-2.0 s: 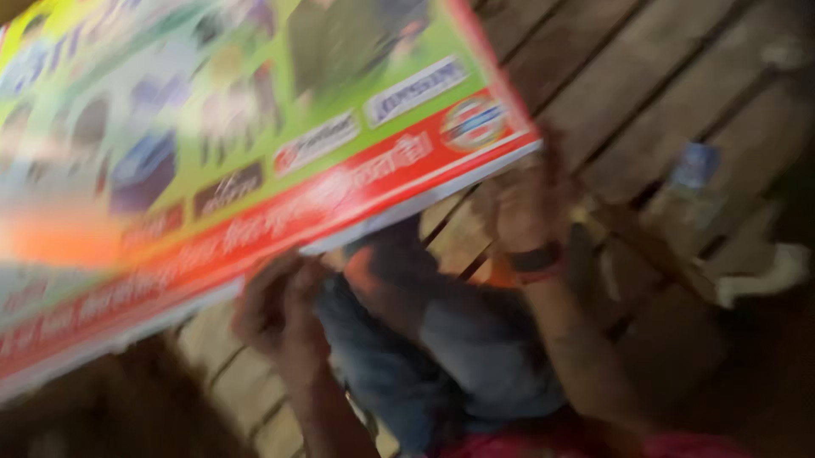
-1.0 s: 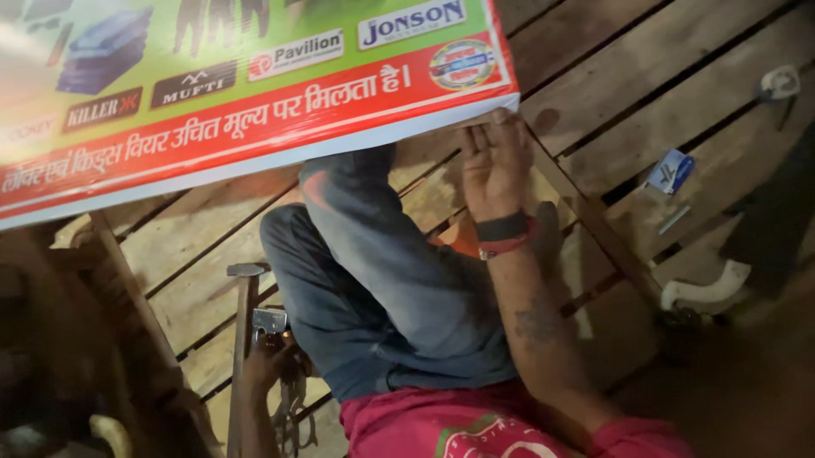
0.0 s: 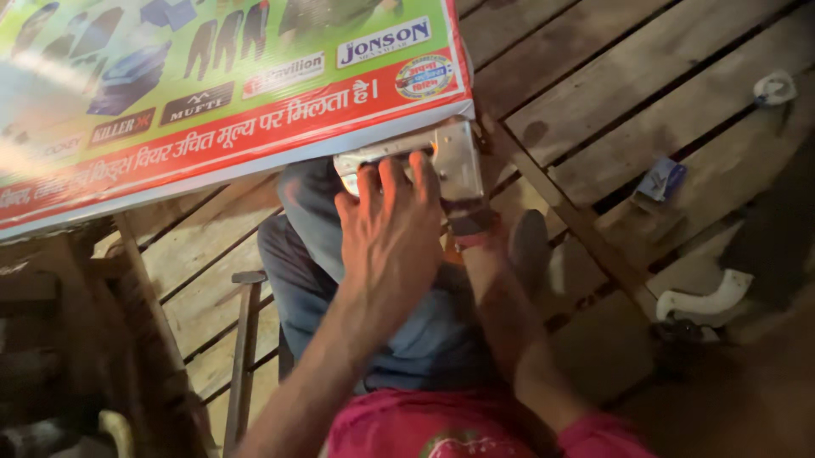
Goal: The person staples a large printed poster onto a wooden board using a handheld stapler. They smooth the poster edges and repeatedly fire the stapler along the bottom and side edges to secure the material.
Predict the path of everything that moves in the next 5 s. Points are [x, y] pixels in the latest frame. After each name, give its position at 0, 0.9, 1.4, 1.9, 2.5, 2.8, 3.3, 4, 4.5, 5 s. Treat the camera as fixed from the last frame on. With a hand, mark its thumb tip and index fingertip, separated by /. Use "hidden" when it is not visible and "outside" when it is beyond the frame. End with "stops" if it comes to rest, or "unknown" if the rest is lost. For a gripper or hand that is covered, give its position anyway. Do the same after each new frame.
board covered with a colorful printed poster: [216, 70] [216, 111] [210, 53] [219, 11] outside [190, 1] outside [187, 48] [177, 75] [165, 56]
metal staple gun: [414, 165] [396, 138] [404, 150] [407, 147] [416, 152] [416, 151] [425, 145] [426, 212] [261, 321] [304, 295]
left hand: [418, 212]/[412, 152] [399, 184]/[397, 128] [404, 187]/[398, 141] [411, 195]/[403, 150] [434, 201]/[408, 151] [439, 192]/[408, 162] [422, 178]/[412, 152] [427, 275]/[433, 229] [280, 372]/[266, 315] [331, 328]/[311, 288]
right hand: [466, 109]/[460, 87] [455, 109]/[462, 74] [452, 129]/[457, 91] [455, 170]/[457, 107] [458, 167]/[462, 101] [455, 162]/[465, 96] [456, 148]/[469, 76] [503, 144]/[479, 130] [498, 135]/[495, 111] [433, 130]/[444, 109]

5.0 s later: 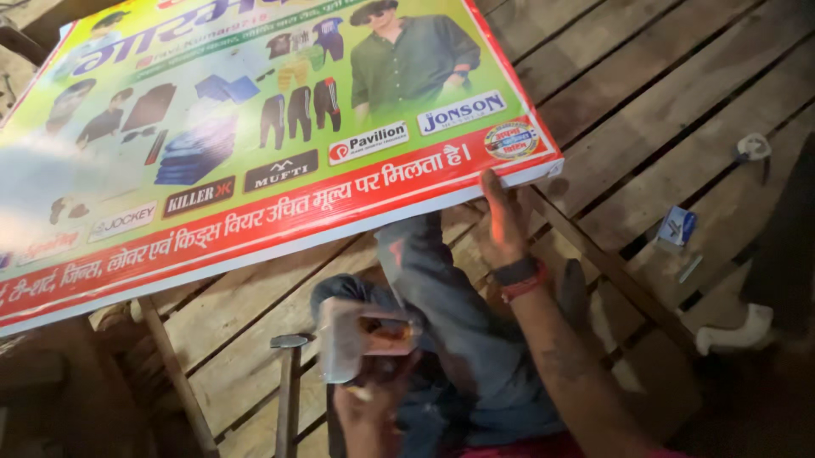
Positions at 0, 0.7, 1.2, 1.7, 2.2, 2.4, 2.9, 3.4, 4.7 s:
board covered with a colorful printed poster: [242, 114] [251, 117] [248, 131] [255, 147] [255, 147] [255, 147] [242, 142] [285, 117] [306, 117]
metal staple gun: [363, 338] [492, 233] [496, 229] [498, 226] [497, 217] [495, 214] [496, 303] [449, 336] [508, 268]
left hand: [395, 370]/[367, 331] [517, 267]/[503, 240] [526, 272]/[516, 260] [518, 250]/[492, 229] [516, 230]/[490, 214] [513, 223]/[485, 209] [508, 336]/[502, 303] [462, 367]/[458, 324] [536, 317]/[515, 267]
right hand: [490, 174]/[490, 155] [489, 193]/[480, 181] [522, 237]/[491, 168] [487, 253]/[494, 169] [490, 238]/[489, 160] [492, 227]/[494, 156] [505, 156]/[493, 145] [621, 177]/[606, 152] [515, 298]/[514, 238]

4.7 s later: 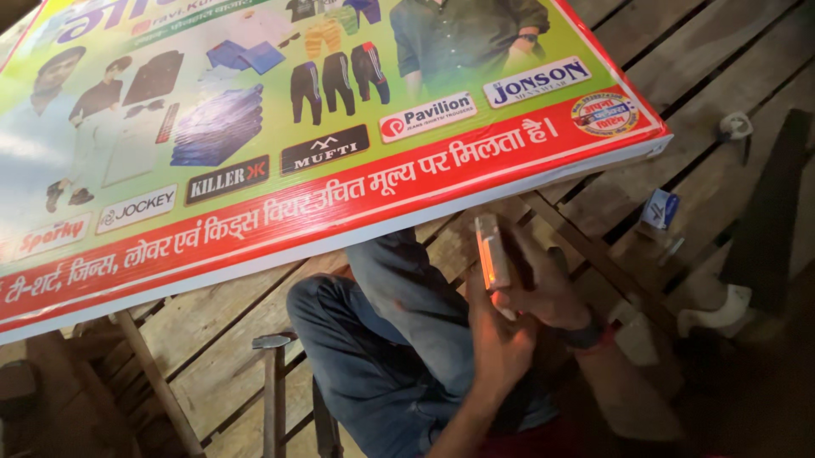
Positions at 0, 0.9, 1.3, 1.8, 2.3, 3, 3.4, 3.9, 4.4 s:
metal staple gun: [493, 261] [485, 241] [486, 241] [494, 235] [493, 236] [485, 227] [475, 271] [460, 309] [423, 309]
left hand: [523, 311]/[500, 261] [509, 287]/[490, 243] [509, 279]/[481, 238] [517, 273]/[486, 231] [513, 275]/[489, 249] [511, 233]/[480, 220] [509, 294]/[497, 273] [468, 361]/[456, 306] [404, 397]/[387, 329]
right hand: [502, 292]/[499, 228] [485, 199]/[491, 190] [478, 212]/[480, 185] [510, 265]/[491, 192] [502, 273]/[498, 188] [489, 257]/[482, 173] [530, 246]/[492, 170] [500, 287]/[471, 282] [448, 324]/[448, 320]

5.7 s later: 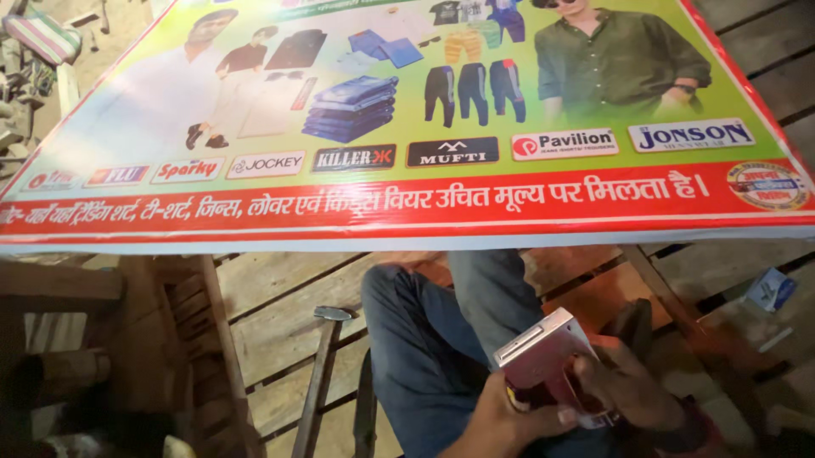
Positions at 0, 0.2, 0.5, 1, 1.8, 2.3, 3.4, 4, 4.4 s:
board covered with a colorful printed poster: [388, 92] [388, 92] [388, 92] [388, 92] [388, 92] [388, 92] [406, 110] [409, 128] [409, 128]
metal staple gun: [550, 366] [536, 383] [526, 369] [525, 348] [535, 379] [537, 319] [579, 279] stops
left hand: [570, 414]/[567, 360] [564, 426]/[561, 369] [541, 390]/[532, 354] [541, 405]/[538, 356] [531, 414]/[551, 378] [569, 396]/[557, 340] [593, 329]/[584, 284] [605, 315]/[577, 278] [599, 304]/[579, 276]
right hand: [582, 360]/[564, 349] [571, 386]/[544, 380] [559, 384]/[544, 363] [554, 364]/[554, 369] [557, 414]/[566, 364] [635, 253]/[590, 240] [599, 244]/[586, 238] [591, 315]/[606, 229] [593, 309]/[601, 217]

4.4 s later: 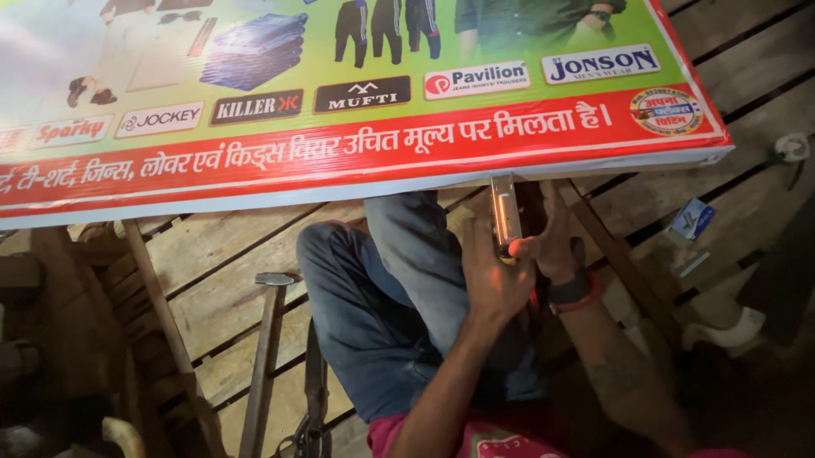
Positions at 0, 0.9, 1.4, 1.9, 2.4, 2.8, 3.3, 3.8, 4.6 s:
board covered with a colorful printed poster: [312, 70] [317, 64] [290, 58] [265, 23] [292, 73] [290, 74] [293, 76] [289, 78] [263, 77]
metal staple gun: [506, 219] [464, 295] [327, 324] [339, 280] [377, 230] [381, 221] stops
left hand: [524, 246]/[504, 220] [469, 329]/[468, 290] [349, 351]/[350, 325] [371, 313]/[364, 291] [405, 279]/[388, 233] [416, 268]/[391, 222] [417, 265]/[391, 219] [418, 266]/[399, 218] [418, 256]/[392, 225]
right hand: [511, 249]/[523, 159] [524, 178]/[525, 162] [484, 166]/[480, 145] [445, 120]/[450, 101] [419, 183]/[423, 173] [423, 183]/[426, 175] [426, 182]/[425, 170] [422, 195]/[421, 172] [394, 249]/[416, 176]

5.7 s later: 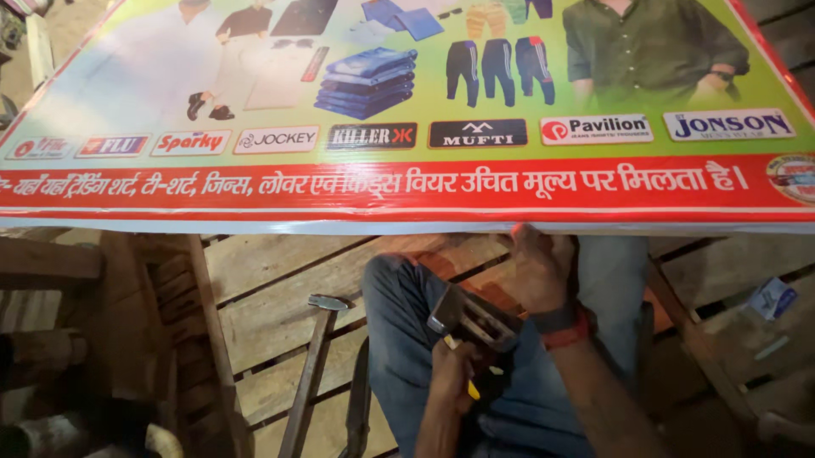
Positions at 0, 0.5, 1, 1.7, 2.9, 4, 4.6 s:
board covered with a colorful printed poster: [401, 83] [391, 115] [411, 107] [414, 100] [418, 104] [417, 107] [414, 111]
metal staple gun: [471, 323] [465, 310] [483, 261] stops
hammer with wooden handle: [309, 375] [309, 375] [309, 375] [332, 331] [460, 302] [455, 315] [457, 282]
left hand: [477, 345]/[478, 333] [466, 316]/[457, 300] [440, 312]/[437, 302] [342, 350]/[333, 351] [435, 298]/[429, 283] [438, 298]/[429, 281] [435, 293]/[429, 275]
right hand: [525, 230]/[533, 208] [524, 228]/[532, 201] [525, 232]/[538, 201] [581, 224]/[547, 205] [580, 231]/[549, 206] [584, 231]/[550, 215] [583, 239]/[550, 217]

